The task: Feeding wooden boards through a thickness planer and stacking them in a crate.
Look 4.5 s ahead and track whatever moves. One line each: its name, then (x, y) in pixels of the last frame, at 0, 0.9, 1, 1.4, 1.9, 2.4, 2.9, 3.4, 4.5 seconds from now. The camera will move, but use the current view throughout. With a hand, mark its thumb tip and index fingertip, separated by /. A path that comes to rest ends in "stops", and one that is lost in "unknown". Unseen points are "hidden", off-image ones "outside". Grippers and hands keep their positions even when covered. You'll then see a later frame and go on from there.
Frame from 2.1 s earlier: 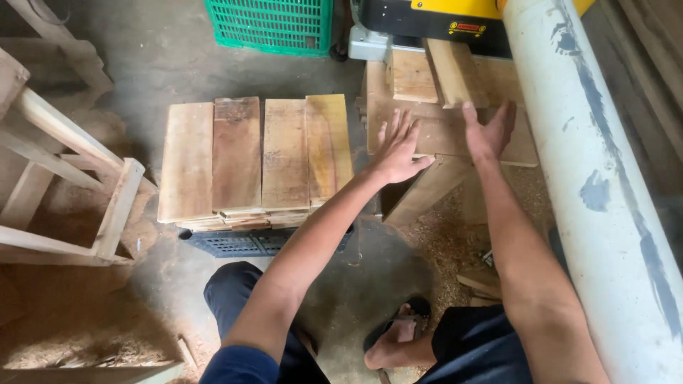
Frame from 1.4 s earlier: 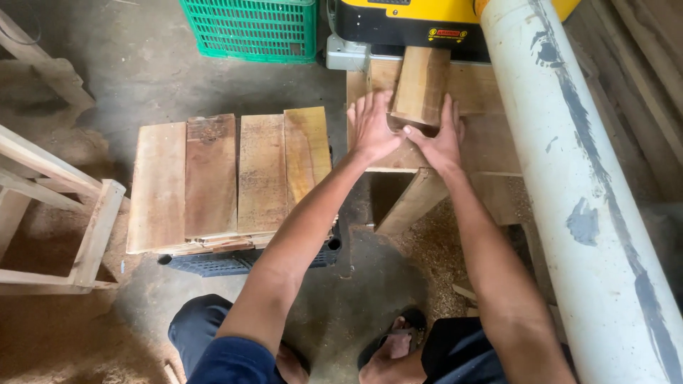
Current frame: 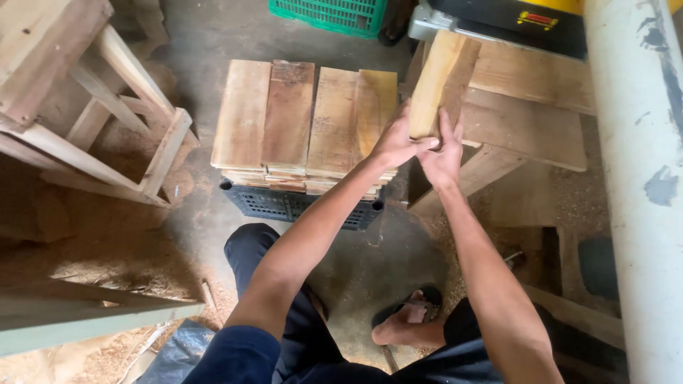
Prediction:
yellow board with a brown side band: (443, 83) (237, 104) (234, 104) (237, 102) (238, 104) (237, 114) stops
left hand: (440, 142)/(416, 97) (254, 149)/(217, 119) (245, 154)/(212, 125) (248, 148)/(216, 120) (241, 136)/(223, 120) (335, 161)/(324, 139) (347, 156)/(334, 136) (346, 155)/(333, 135) (456, 146)/(448, 119)
right hand: (416, 143)/(443, 111) (245, 164)/(245, 121) (237, 164)/(243, 121) (238, 169)/(243, 129) (233, 174)/(245, 124) (339, 188)/(347, 149) (407, 166)/(427, 136) (425, 169)/(453, 134) (452, 153)/(471, 134)

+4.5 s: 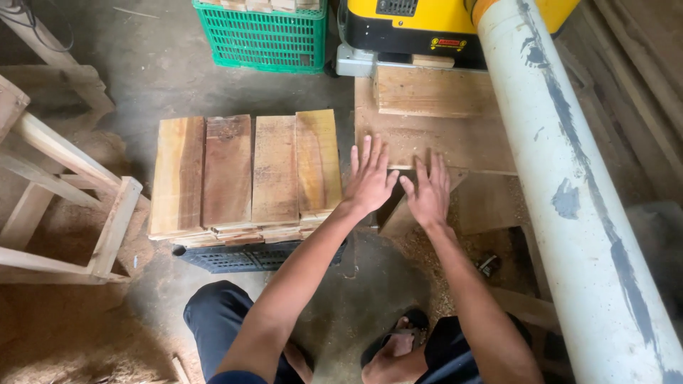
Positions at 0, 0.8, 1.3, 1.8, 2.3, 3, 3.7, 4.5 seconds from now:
tan board with rippled grain: (432, 61) (432, 61) (438, 89) (434, 93) (426, 94) (319, 146) (213, 167) (225, 169)
left hand: (399, 172)/(388, 146) (444, 108)/(413, 80) (449, 116)/(410, 72) (449, 122)/(414, 77) (446, 143)/(411, 88) (350, 199)/(315, 149) (251, 219)/(210, 177) (278, 207)/(243, 179)
right hand: (399, 177)/(415, 156) (430, 110)/(470, 94) (423, 110)/(469, 82) (413, 120)/(455, 85) (405, 135)/(439, 103) (336, 193)/(352, 154) (244, 219)/(239, 181) (273, 221)/(279, 185)

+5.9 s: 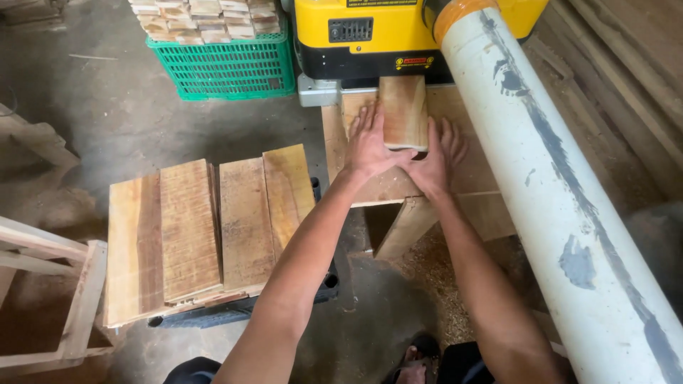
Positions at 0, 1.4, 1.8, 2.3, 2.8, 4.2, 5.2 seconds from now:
reddish and cream board: (403, 110) (348, 158) (261, 205) (230, 223) (235, 220) stops
dark brown board with yellow edges: hidden hidden hidden hidden hidden (398, 98) (403, 113)
left hand: (419, 157)/(380, 101) (371, 219)/(334, 173) (293, 266)/(252, 229) (257, 283)/(222, 247) (265, 287)/(231, 245) (403, 130)/(363, 109) (422, 149)/(375, 99)
right hand: (408, 155)/(430, 117) (356, 233)/(368, 181) (281, 276)/(281, 226) (239, 308)/(239, 249) (269, 299)/(262, 250) (406, 127)/(447, 118) (394, 150)/(438, 110)

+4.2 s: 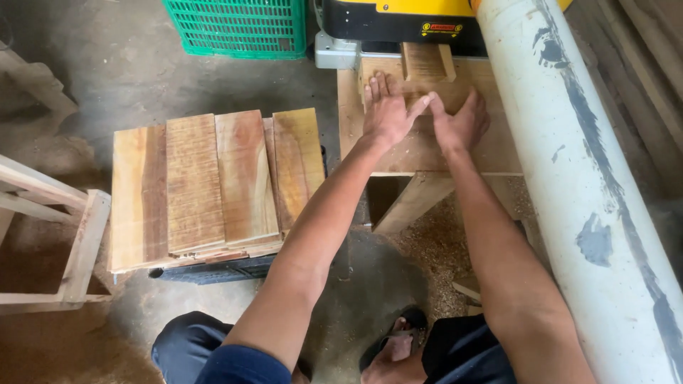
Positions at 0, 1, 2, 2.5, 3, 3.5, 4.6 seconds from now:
yellow board with a brown side band: (140, 197) (140, 197) (140, 197) (140, 197) (140, 197) (158, 192) (146, 189)
dark brown board with yellow edges: (428, 61) (431, 78) (418, 102) (354, 136) (302, 173) (307, 168) (303, 167)
left hand: (430, 95)/(389, 71) (446, 118)/(403, 61) (427, 163)/(400, 114) (366, 197)/(332, 152) (319, 234)/(298, 198) (145, 180)/(94, 185) (183, 173)/(154, 158)
right hand: (432, 93)/(476, 88) (417, 117)/(467, 79) (411, 164)/(435, 129) (356, 202)/(371, 165) (312, 228)/(316, 200) (298, 183)/(330, 159) (282, 190)/(322, 164)

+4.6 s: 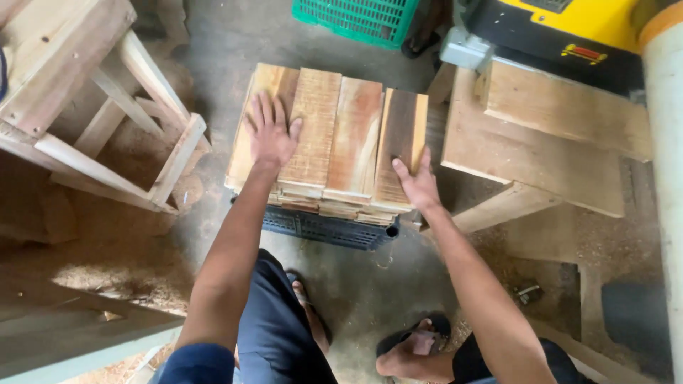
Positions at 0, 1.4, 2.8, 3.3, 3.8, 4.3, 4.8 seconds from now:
left hand: (300, 119)/(277, 99) (375, 181)/(352, 150) unknown
right hand: (386, 160)/(422, 148) (464, 204)/(499, 166) (462, 206)/(499, 165) (463, 205)/(500, 164) (472, 193)/(502, 164) (548, 113)/(600, 101) (530, 114)/(592, 70)

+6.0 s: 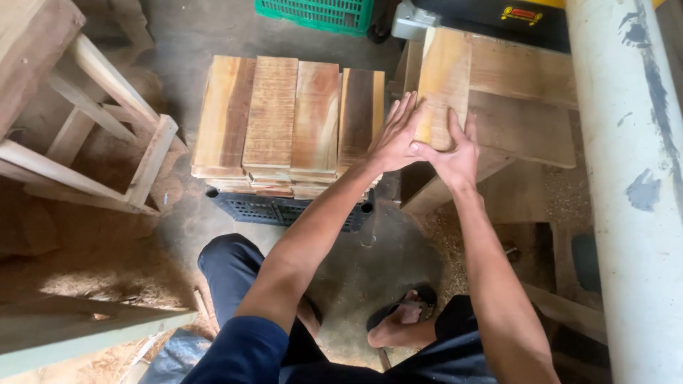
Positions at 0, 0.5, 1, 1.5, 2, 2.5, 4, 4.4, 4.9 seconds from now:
pale board with a yellow streak: (443, 89) (359, 116) (358, 116) (357, 119) (359, 119) (360, 120) (359, 111) stops
left hand: (430, 158)/(427, 101) (362, 174)/(350, 125) (354, 178)/(347, 127) (358, 176)/(351, 128) (357, 175)/(349, 128) (358, 176)/(349, 127) (495, 89)/(472, 49) (516, 67)/(481, 18) (515, 75)/(483, 29)
right hand: (413, 147)/(452, 111) (337, 168)/(369, 123) (338, 170)/(369, 133) (347, 173)/(371, 142) (345, 174)/(370, 141) (345, 174)/(369, 142) (477, 72)/(531, 49) (484, 62)/(539, 18) (472, 77)/(502, 39)

